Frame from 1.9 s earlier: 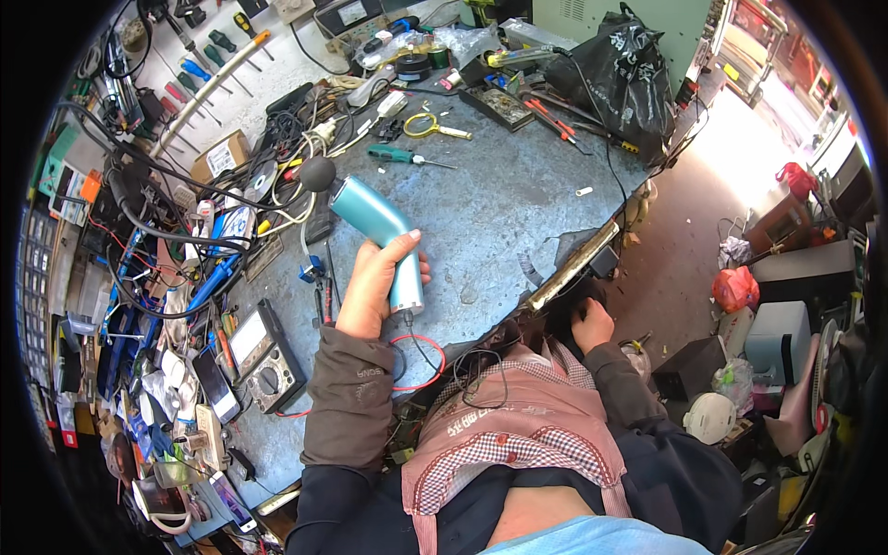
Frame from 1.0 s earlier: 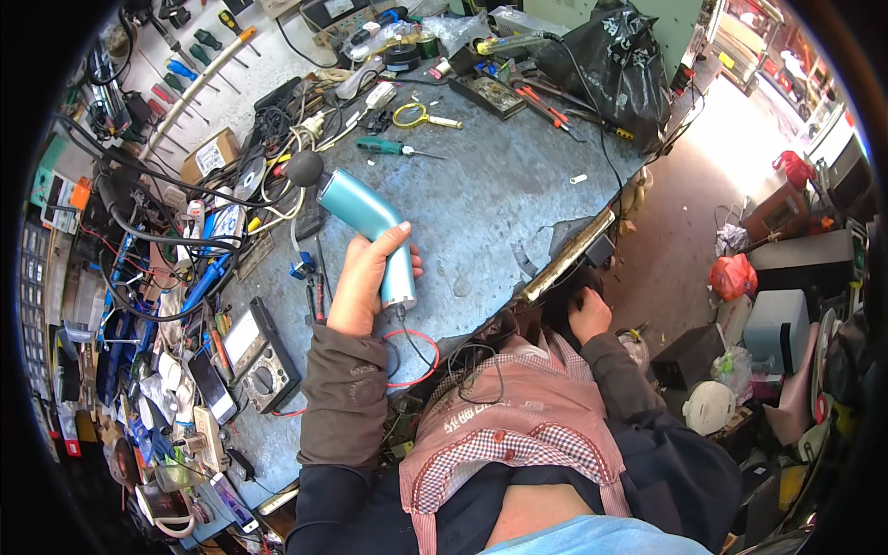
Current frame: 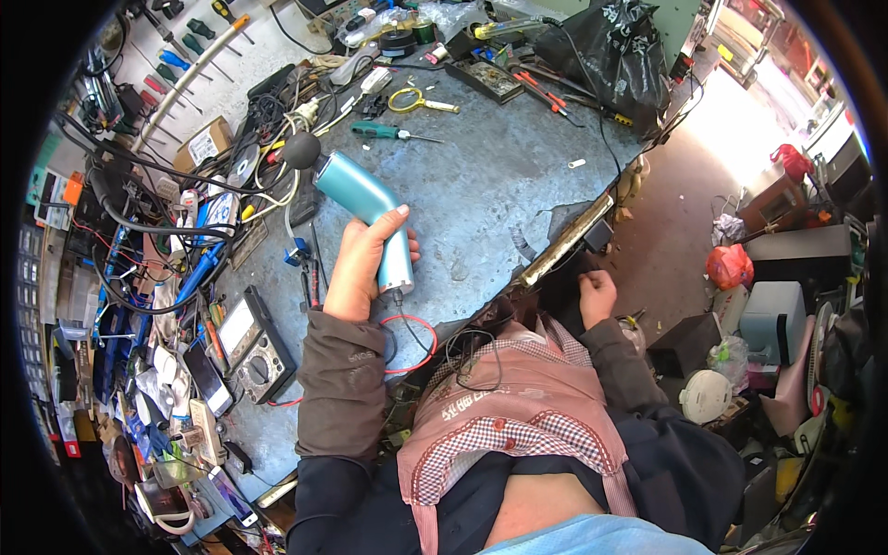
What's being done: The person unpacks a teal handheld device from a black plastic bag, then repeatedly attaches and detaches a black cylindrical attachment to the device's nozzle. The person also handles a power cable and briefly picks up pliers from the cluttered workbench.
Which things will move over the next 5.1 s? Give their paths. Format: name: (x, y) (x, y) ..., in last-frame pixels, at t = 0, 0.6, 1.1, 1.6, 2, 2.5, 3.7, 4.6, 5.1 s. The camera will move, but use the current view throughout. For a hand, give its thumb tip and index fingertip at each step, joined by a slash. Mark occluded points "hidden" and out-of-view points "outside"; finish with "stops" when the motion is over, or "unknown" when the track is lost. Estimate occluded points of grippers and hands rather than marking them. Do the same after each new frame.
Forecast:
orange and black utility knife: (541, 93) (541, 93) (541, 93) (541, 93) (541, 93) (514, 78) (420, 189) stops
claw hammer: (555, 78) (555, 78) (555, 78) (555, 78) (555, 78) (555, 78) (539, 75) (565, 109) (457, 151)
left hand: (403, 207)/(397, 218) (405, 205)/(401, 216) (407, 204)/(405, 216) (408, 204)/(403, 212) (407, 203)/(406, 214) (406, 204)/(402, 213) (398, 199)/(394, 208) (400, 198)/(396, 206) (386, 198)/(375, 203)
right hand: (579, 276)/(582, 277) (578, 109)/(590, 93) (572, 109)/(585, 96) (566, 106)/(575, 83) (562, 104)/(572, 96) (500, 105)/(503, 103) (538, 85)/(551, 74) (567, 119)/(576, 117) (478, 139)/(478, 126)

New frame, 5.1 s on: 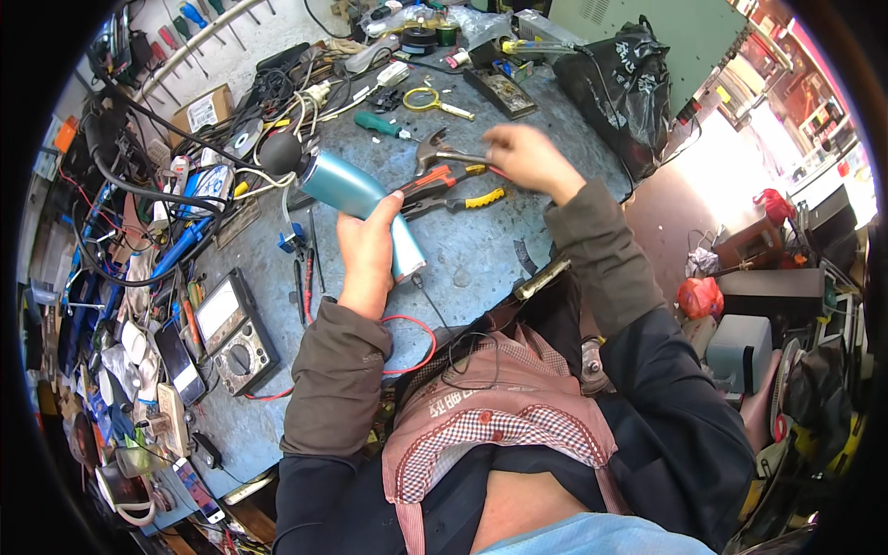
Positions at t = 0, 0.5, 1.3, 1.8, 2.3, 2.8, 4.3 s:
teal massage gun: (355, 197) (352, 199) (370, 193) (305, 173) (279, 191) (282, 196) (256, 204)
yellow-handled pliers: (458, 201) (458, 201) (458, 201) (466, 197) (430, 223) (391, 255) (391, 255)
orange and black utility knife: (427, 185) (427, 185) (427, 185) (427, 185) (367, 230) (362, 241) (362, 241)
claw hammer: (465, 157) (470, 157) (470, 157) (446, 160) (368, 199) (382, 184) hidden
blue-handled cutters: (499, 65) (499, 65) (495, 72) (437, 133) stops
small red screwdriver: (497, 172) (459, 248) stops
black rectangular soldering tray: (501, 93) (521, 105) (540, 110) (552, 114) stops
yellow and clear soldering iron: (534, 47) (575, 75) (593, 76) stops
left hand: (394, 194)/(380, 197) (395, 197)/(379, 199) (408, 192)/(392, 195) (345, 169)/(339, 180) (311, 185)/(309, 195) (315, 188)/(312, 198) (284, 192)/(289, 206)
right hand: (491, 149)/(492, 136) (531, 123)/(550, 107) (475, 92)/(486, 84) (466, 171)/(460, 137) (401, 248)/(398, 191) (432, 212)/(439, 194) (476, 273)/(471, 262)

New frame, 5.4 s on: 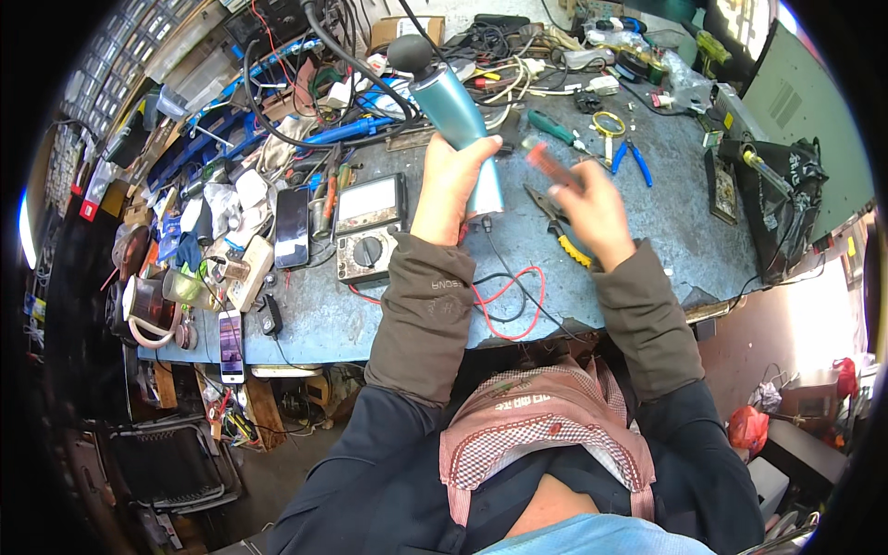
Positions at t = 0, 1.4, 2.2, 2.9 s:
teal massage gun: (458, 119) (490, 135) (675, 211) (676, 141)
black power cable: (534, 301) (534, 301) (642, 375) (442, 293)
orange and black utility knife: (555, 171) (651, 231) (588, 216) (588, 216)
left hand: (495, 136)/(475, 128) (521, 140)/(515, 151) (672, 246)/(659, 238) (396, 297)/(386, 286)
right hand: (551, 188)/(568, 179) (647, 236)/(648, 202) (670, 273)/(649, 269) (683, 155)/(681, 176)

